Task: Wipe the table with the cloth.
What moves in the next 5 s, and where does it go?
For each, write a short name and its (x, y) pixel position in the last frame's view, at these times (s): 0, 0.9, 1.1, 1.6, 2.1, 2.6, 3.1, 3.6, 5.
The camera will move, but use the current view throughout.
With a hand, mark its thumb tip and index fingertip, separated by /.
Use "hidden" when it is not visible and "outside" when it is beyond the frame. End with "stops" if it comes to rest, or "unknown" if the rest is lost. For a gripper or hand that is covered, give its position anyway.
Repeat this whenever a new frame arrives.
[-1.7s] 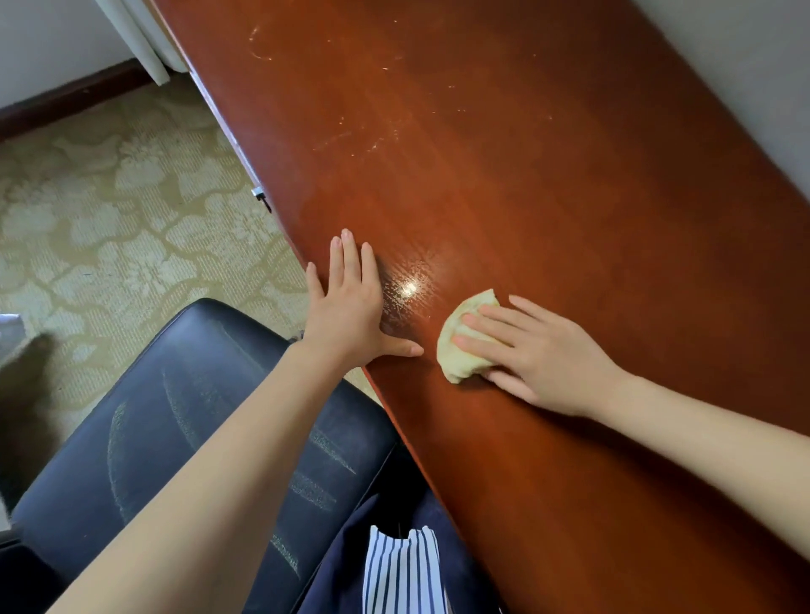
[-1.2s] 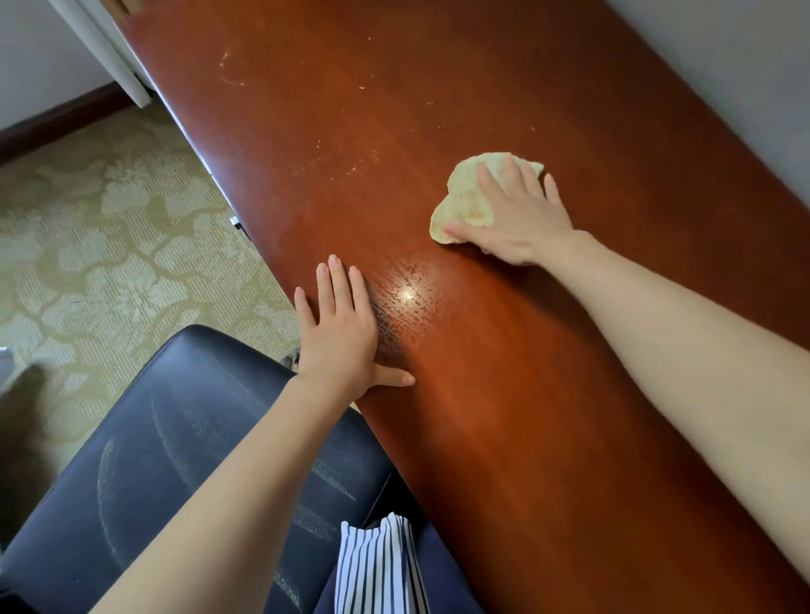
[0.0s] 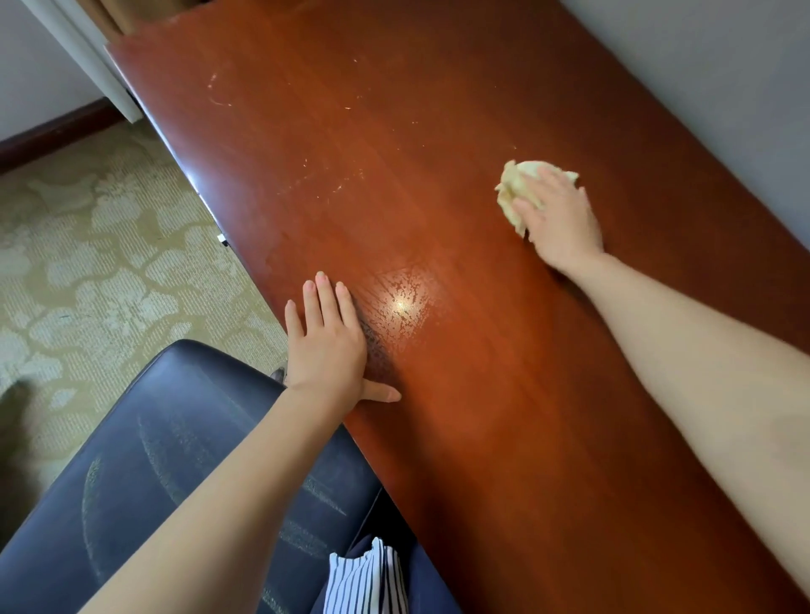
pale yellow cloth: (532, 194) (395, 293) (457, 317) (555, 245) (476, 449) (654, 361) (630, 300) (399, 412) outside
left hand: (404, 391)/(333, 276) (401, 389)/(332, 274) (401, 390)/(333, 275) (402, 388)/(340, 277) (424, 499)/(399, 359) (424, 510)/(407, 367) (423, 534)/(390, 402) outside/(334, 510) outside
right hand: (520, 198)/(521, 175) (395, 329)/(372, 297) (477, 345)/(447, 312) (539, 241)/(540, 215) (482, 500)/(454, 463) (650, 395)/(636, 355) (598, 310)/(589, 280) (391, 435)/(367, 400) outside

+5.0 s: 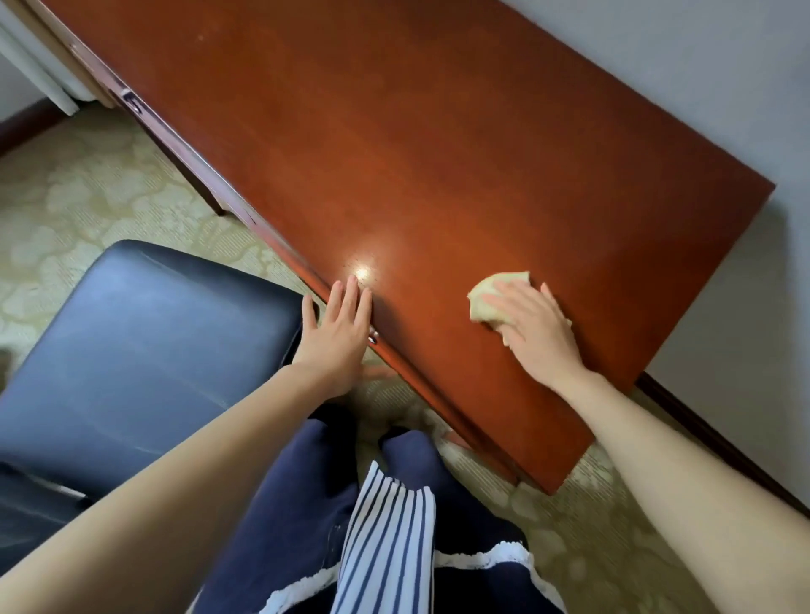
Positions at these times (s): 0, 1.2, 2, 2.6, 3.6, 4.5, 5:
pale yellow cloth: (504, 299) (324, 176) (271, 62) outside (303, 44) outside outside
left hand: (399, 367)/(363, 280) (285, 206)/(262, 119) (249, 72)/(265, 25) (229, 6)/outside (248, 42)/outside (230, 13)/outside outside
right hand: (504, 323)/(481, 292) (317, 187)/(303, 164) (259, 71)/(244, 49) outside (308, 69)/(286, 37) outside outside

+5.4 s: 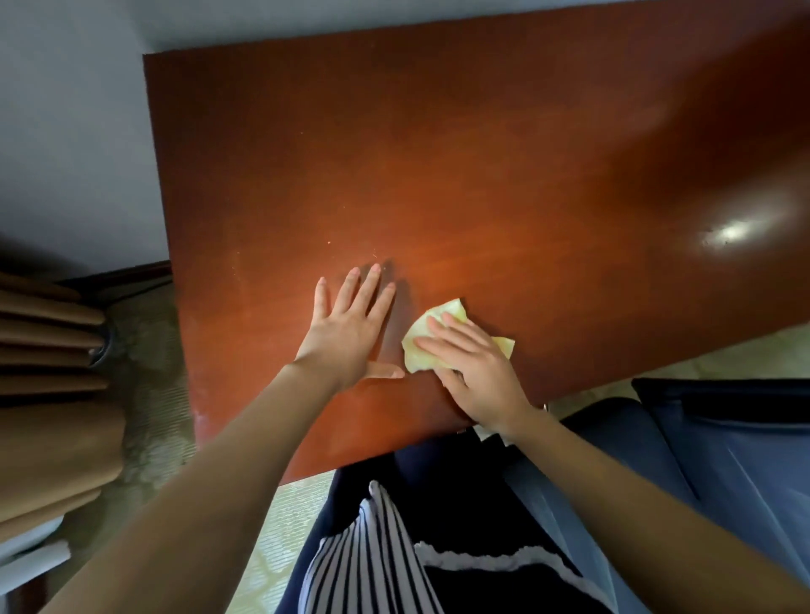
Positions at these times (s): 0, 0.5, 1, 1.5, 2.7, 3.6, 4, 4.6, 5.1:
pale yellow cloth: (443, 337) (483, 270) (497, 196) (418, 330) (368, 203) (367, 430) (289, 448) (254, 448) (337, 351)
left hand: (407, 367)/(387, 274) (408, 366)/(388, 271) (400, 365)/(370, 272) (347, 432)/(300, 336) (289, 450)/(179, 405) (242, 481)/(187, 409) (187, 506)/(178, 419) (250, 478)/(184, 414) (257, 452)/(182, 393)
right hand: (441, 362)/(421, 340) (497, 286)/(468, 263) (488, 206)/(473, 182) (413, 353)/(386, 330) (356, 218)/(338, 197) (386, 424)/(343, 454) (317, 438)/(271, 471) (278, 447)/(234, 472) (362, 344)/(308, 369)

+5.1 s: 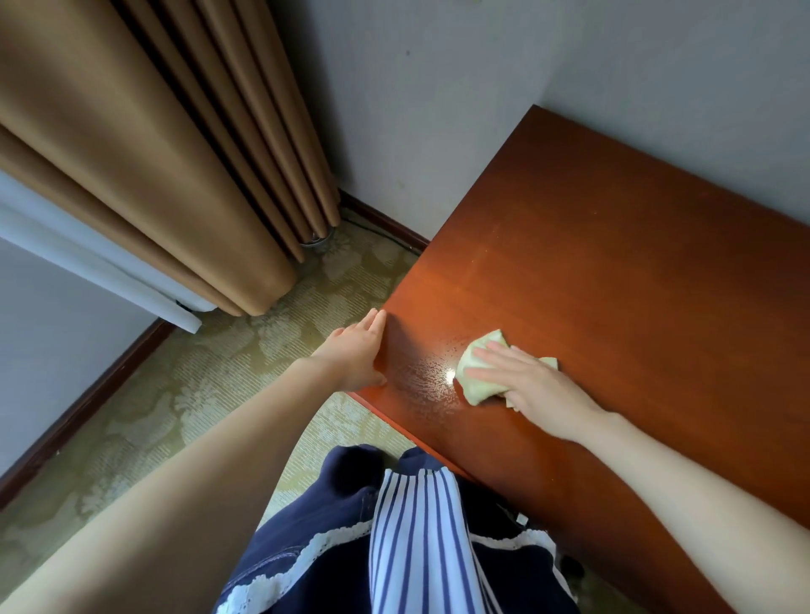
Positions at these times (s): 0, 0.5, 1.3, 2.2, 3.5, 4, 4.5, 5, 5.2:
pale yellow cloth: (491, 367) (455, 298) (496, 358) (497, 311) (475, 407) (545, 434) (518, 376) (391, 370) (390, 367)
left hand: (385, 377)/(383, 300) (381, 377)/(377, 300) (399, 358)/(402, 285) (396, 333)/(441, 255) (374, 350)/(441, 274) (376, 351)/(441, 274) (375, 353)/(442, 276) (383, 323)/(444, 274) (403, 281)/(436, 246)
right hand: (511, 380)/(463, 359) (446, 306)/(430, 281) (515, 377)/(476, 347) (482, 320)/(476, 290) (459, 424)/(467, 384) (545, 460)/(549, 410) (509, 384)/(520, 342) (403, 393)/(374, 356) (416, 384)/(376, 355)

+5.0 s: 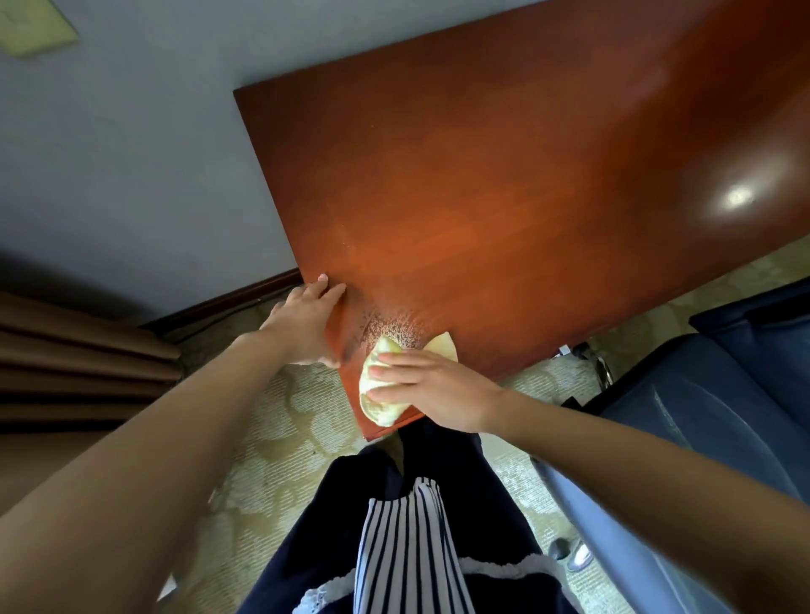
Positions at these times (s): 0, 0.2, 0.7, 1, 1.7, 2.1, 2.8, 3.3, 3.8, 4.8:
pale yellow cloth: (394, 377) (390, 377) (335, 298) (311, 227) (380, 290) (349, 255) (318, 184) (403, 259) (394, 203) (404, 265)
left hand: (344, 357)/(337, 274) (318, 313)/(306, 262) (290, 308)/(270, 276) (309, 288)/(269, 269) (308, 279)/(288, 249) (306, 277)/(292, 246) (331, 300)/(279, 228) (354, 293)/(298, 211) stops
right hand: (420, 379)/(370, 386) (419, 363)/(370, 383) (350, 300)/(316, 312) (315, 234)/(292, 231) (397, 285)/(363, 308) (368, 249)/(332, 266) (336, 190)/(296, 185) (425, 269)/(388, 272) (408, 210)/(373, 200) (403, 285)/(388, 277)

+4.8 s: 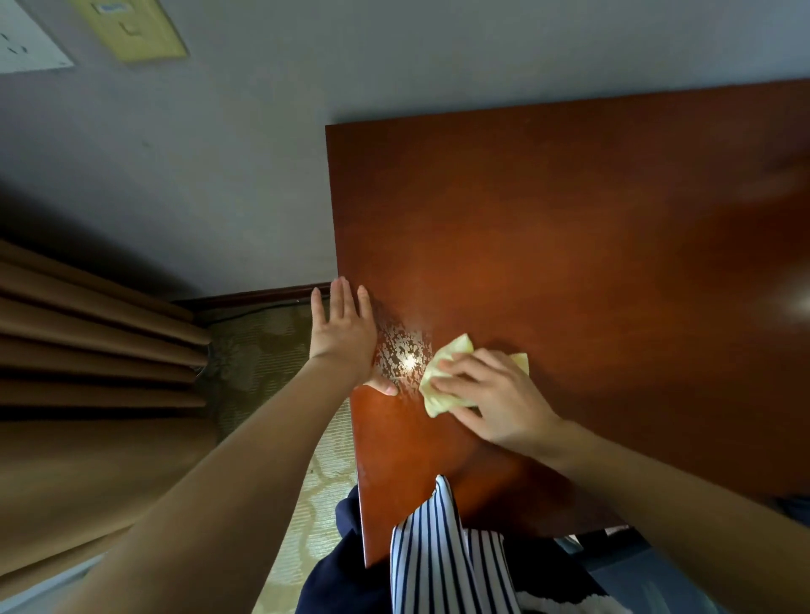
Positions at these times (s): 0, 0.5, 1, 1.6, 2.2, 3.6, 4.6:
pale yellow cloth: (458, 376) (473, 265) (478, 200) (442, 336) (528, 221) (552, 172) (468, 203)
left hand: (396, 387)/(357, 281) (396, 321)/(368, 221) (394, 322)/(369, 216) (394, 320)/(370, 217) (453, 286)/(422, 188) stops
right hand: (451, 401)/(437, 384) (461, 287)/(461, 256) (440, 221)/(450, 195) (431, 368)/(424, 337) (514, 234)/(516, 208) (542, 184)/(538, 157) (466, 227)/(452, 208)

